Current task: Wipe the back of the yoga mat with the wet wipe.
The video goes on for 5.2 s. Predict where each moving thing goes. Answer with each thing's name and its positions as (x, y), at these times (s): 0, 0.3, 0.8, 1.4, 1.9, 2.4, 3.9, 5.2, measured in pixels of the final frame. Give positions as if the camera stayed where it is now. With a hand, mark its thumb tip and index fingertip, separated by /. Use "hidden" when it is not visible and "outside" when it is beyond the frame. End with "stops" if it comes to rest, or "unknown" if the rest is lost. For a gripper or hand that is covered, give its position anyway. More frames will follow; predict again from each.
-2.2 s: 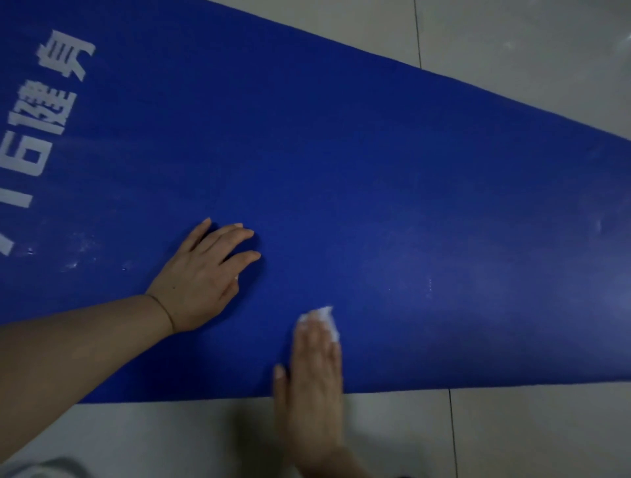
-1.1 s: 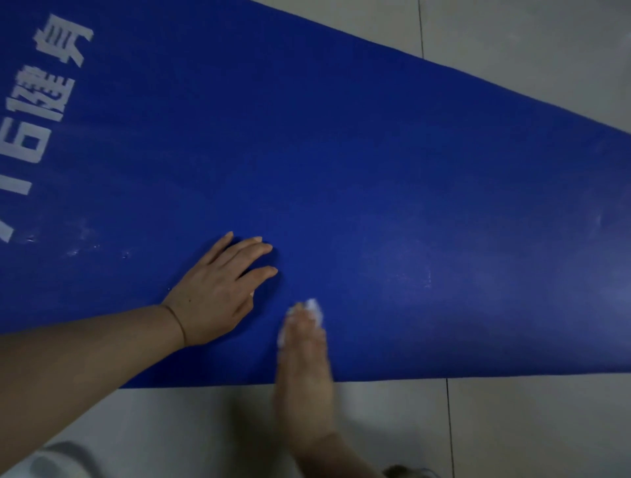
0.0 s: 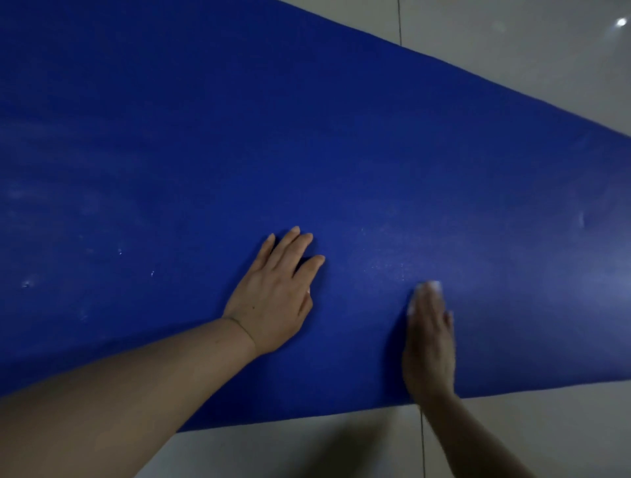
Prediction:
white wet wipe: (428, 293) (380, 252) (477, 250) (386, 213) (445, 221) (419, 158) (436, 163) (477, 151)
left hand: (304, 283)/(308, 259) (304, 285)/(309, 264) (305, 285)/(309, 264) (306, 286)/(311, 266) (344, 193)/(349, 170) (342, 201)/(338, 188) (339, 182)/(335, 163) (397, 162)/(396, 132)
right hand: (419, 313)/(425, 280) (383, 279)/(377, 247) (468, 254)/(477, 239) (388, 237)/(385, 207) (436, 240)/(443, 215) (412, 181)/(416, 156) (426, 190)/(434, 156) (451, 154)/(466, 138)

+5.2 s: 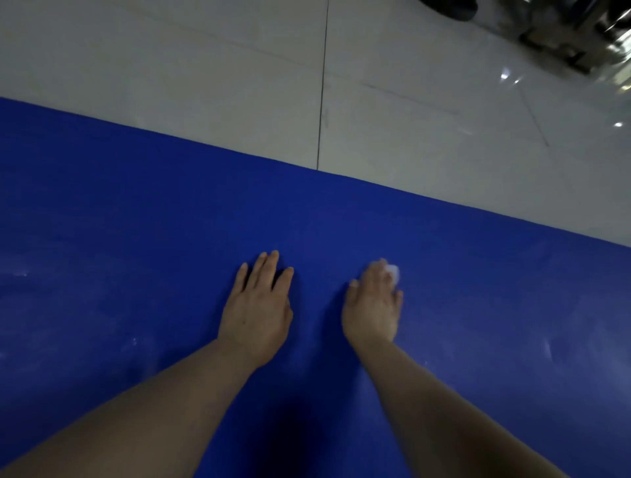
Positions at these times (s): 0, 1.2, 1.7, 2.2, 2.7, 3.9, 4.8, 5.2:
white wet wipe: (388, 274) (404, 261) (346, 258) (311, 200) (318, 166) (351, 185) (359, 220) (360, 220)
left hand: (284, 293)/(287, 258) (279, 293)/(280, 266) (275, 305)/(280, 282) (281, 254)/(275, 235) (281, 257)/(277, 239) (279, 253)/(274, 236) (281, 252)/(276, 233) (278, 297)/(280, 270)
right hand: (358, 278)/(379, 259) (382, 271)/(396, 253) (326, 283)/(335, 252) (303, 219)/(306, 191) (312, 182)/(311, 160) (344, 211)/(346, 188) (351, 249)/(348, 217) (351, 250)/(348, 213)

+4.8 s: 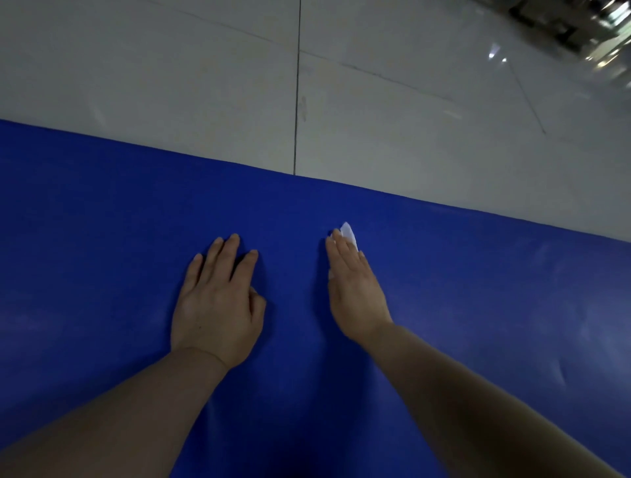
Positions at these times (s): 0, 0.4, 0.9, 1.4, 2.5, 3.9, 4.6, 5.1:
white wet wipe: (346, 238) (347, 238) (417, 288) (426, 318) (430, 407) outside outside outside
left hand: (250, 287)/(245, 259) (247, 349)/(250, 310) (246, 382)/(244, 335) (247, 381)/(243, 336) outside/(263, 437) outside outside outside
right hand: (337, 273)/(333, 234) (337, 274)/(333, 229) (397, 311)/(403, 279) (395, 338)/(412, 307) (400, 437)/(415, 389) outside outside outside

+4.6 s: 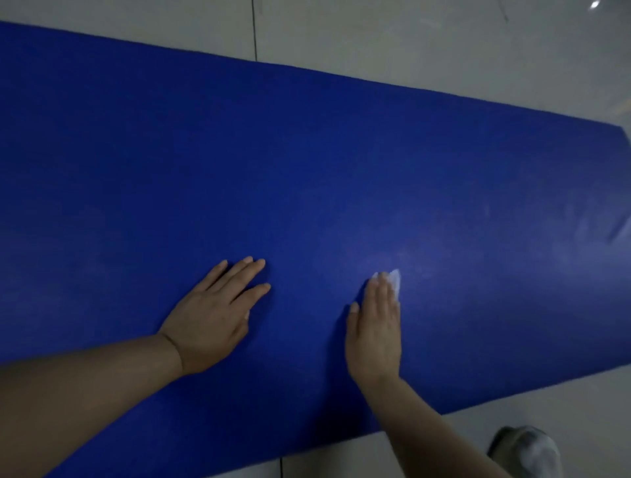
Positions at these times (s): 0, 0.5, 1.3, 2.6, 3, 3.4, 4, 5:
white wet wipe: (391, 283) (399, 341) (369, 344) (412, 351) (399, 343) (433, 333) (473, 299) (372, 253)
left hand: (245, 309)/(259, 286) (243, 373)/(264, 357) (267, 392)/(252, 389) (261, 384)/(248, 345) (263, 385)/(247, 348) (264, 383)/(246, 345) (264, 384)/(246, 345) (302, 327)/(294, 293)
right hand: (359, 304)/(376, 280) (369, 366)/(386, 335) (348, 386)/(351, 347) (381, 389)/(391, 353) (381, 391)/(385, 350) (410, 373)/(416, 338) (437, 318)/(452, 292) (357, 295)/(357, 258)

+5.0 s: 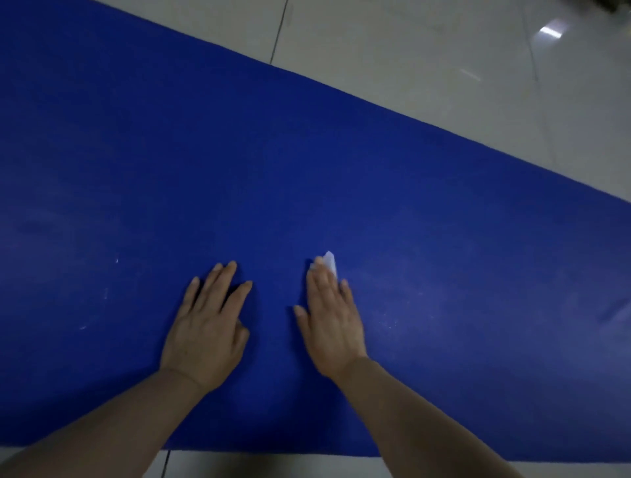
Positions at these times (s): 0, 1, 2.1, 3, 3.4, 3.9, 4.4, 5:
white wet wipe: (327, 265) (402, 195) (416, 208) (341, 151) (328, 143) (366, 154) (338, 102) (345, 82)
left hand: (235, 321)/(240, 286) (237, 318)/(246, 281) (287, 226)/(283, 200) (289, 221)/(276, 202) (290, 230)/(278, 203) (313, 156)/(308, 128) (310, 162)/(303, 141) (310, 161)/(303, 144)
right hand: (299, 303)/(314, 267) (368, 208)/(388, 191) (377, 222)/(400, 204) (322, 177)/(320, 156) (300, 164)/(309, 140) (338, 165)/(346, 150) (313, 116)/(316, 100) (329, 102)/(330, 79)

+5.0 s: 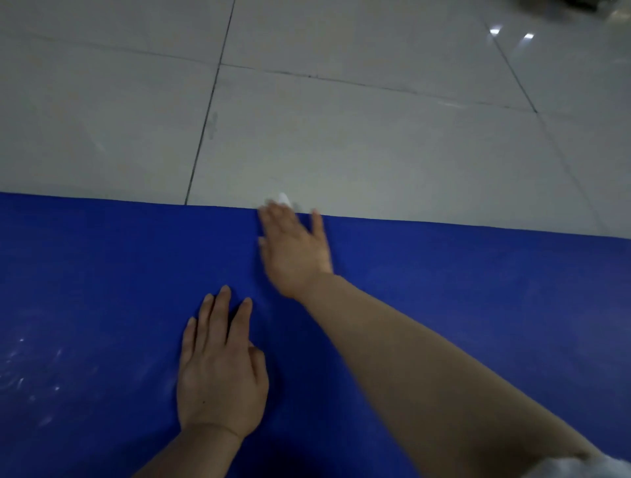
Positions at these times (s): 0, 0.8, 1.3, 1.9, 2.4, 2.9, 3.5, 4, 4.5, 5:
white wet wipe: (283, 203) (370, 216) (431, 224) (459, 251) (420, 281) (392, 325) (446, 336) (507, 336) (513, 372) (550, 437)
left hand: (244, 342)/(238, 303) (245, 339)/(237, 304) (246, 340)/(236, 303) (245, 340)/(236, 302) (240, 340)/(237, 302) (239, 342)/(236, 300) (241, 340)/(238, 298) (302, 408)/(295, 371) (329, 477)/(314, 423) outside
right hand: (265, 235)/(264, 202) (382, 250)/(378, 207) (446, 269)/(441, 217) (452, 278)/(467, 248) (406, 319)/(419, 284) (387, 381)/(391, 334) (441, 381)/(451, 336) (470, 373)/(504, 339) (493, 413)/(513, 371) (518, 474)/(546, 435)

